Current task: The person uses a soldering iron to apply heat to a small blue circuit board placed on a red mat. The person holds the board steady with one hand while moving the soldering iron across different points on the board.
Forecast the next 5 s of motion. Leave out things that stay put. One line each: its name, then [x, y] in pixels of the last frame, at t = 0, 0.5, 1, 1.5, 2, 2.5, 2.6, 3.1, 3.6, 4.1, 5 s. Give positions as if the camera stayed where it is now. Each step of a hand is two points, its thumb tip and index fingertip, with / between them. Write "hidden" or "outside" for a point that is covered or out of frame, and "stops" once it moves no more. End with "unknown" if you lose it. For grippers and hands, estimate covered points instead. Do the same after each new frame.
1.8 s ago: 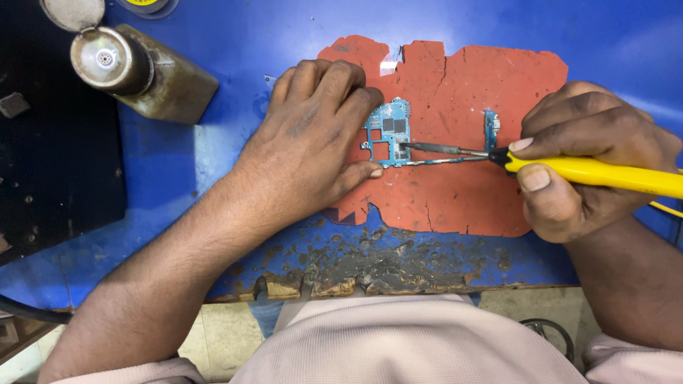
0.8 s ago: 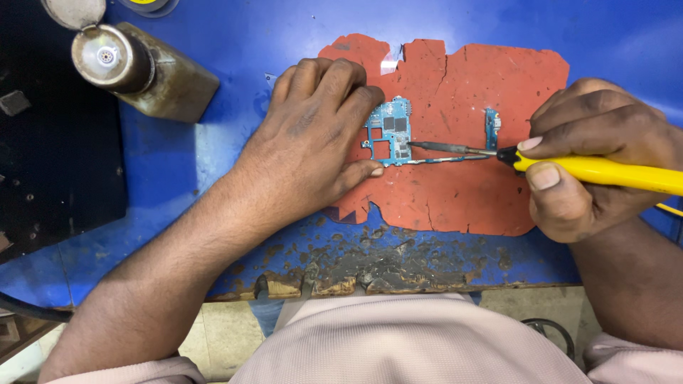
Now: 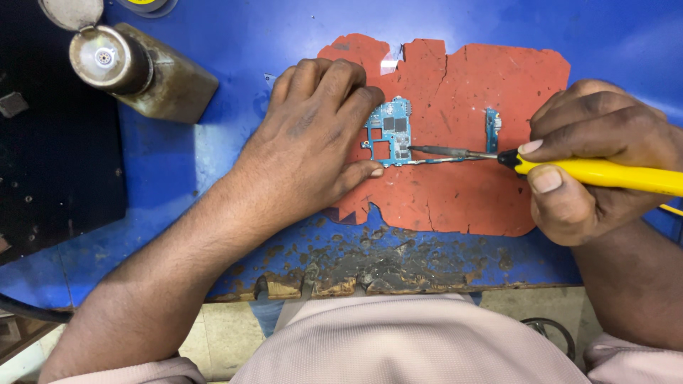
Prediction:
yellow-handled soldering iron: [570, 170] [568, 171] [567, 169] [565, 169] [563, 168] [562, 166] [562, 167] [560, 165] [559, 164] [558, 162] [554, 167]
right hand: [539, 157]/[541, 136] [538, 159]/[540, 139] [536, 157]/[541, 136] [534, 158]/[536, 138] [533, 157]/[538, 136] [531, 154]/[535, 136] [528, 155]/[533, 135] [527, 152]/[529, 135] [526, 154]/[528, 134] [524, 149]/[528, 132] [522, 155]/[524, 135]

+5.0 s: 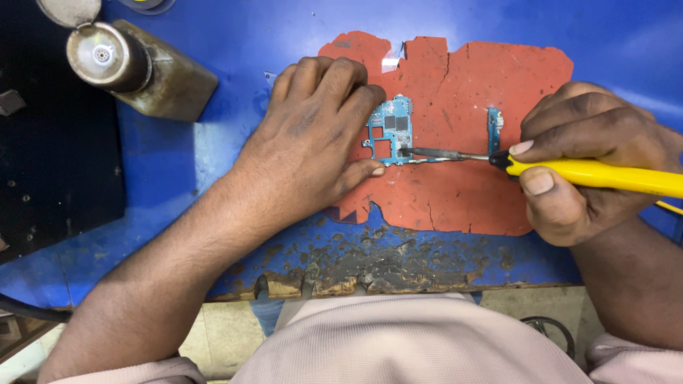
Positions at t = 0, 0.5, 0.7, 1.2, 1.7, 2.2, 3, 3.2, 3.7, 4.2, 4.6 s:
yellow-handled soldering iron: [562, 171] [562, 169] [561, 166] [563, 164] [564, 164] [568, 164] [568, 163] [567, 162] [569, 160] [566, 153] [570, 149]
right hand: [530, 159]/[532, 139] [527, 158]/[529, 139] [528, 156]/[531, 136] [528, 155]/[534, 136] [530, 152]/[532, 133] [532, 150]/[540, 130] [533, 150]/[538, 130] [535, 150]/[539, 130] [534, 148]/[539, 129] [534, 141]/[539, 121] [531, 140]/[538, 117]

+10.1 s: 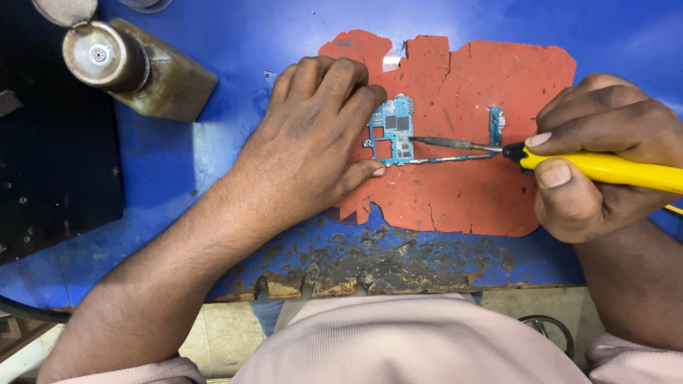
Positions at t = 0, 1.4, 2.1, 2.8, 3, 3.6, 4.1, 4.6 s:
right hand: [546, 155]/[545, 135] [548, 157]/[550, 137] [546, 152]/[548, 132] [543, 149]/[545, 126] [545, 145]/[549, 124] [543, 147]/[548, 124] [539, 149]/[545, 126] [535, 146]/[540, 126]

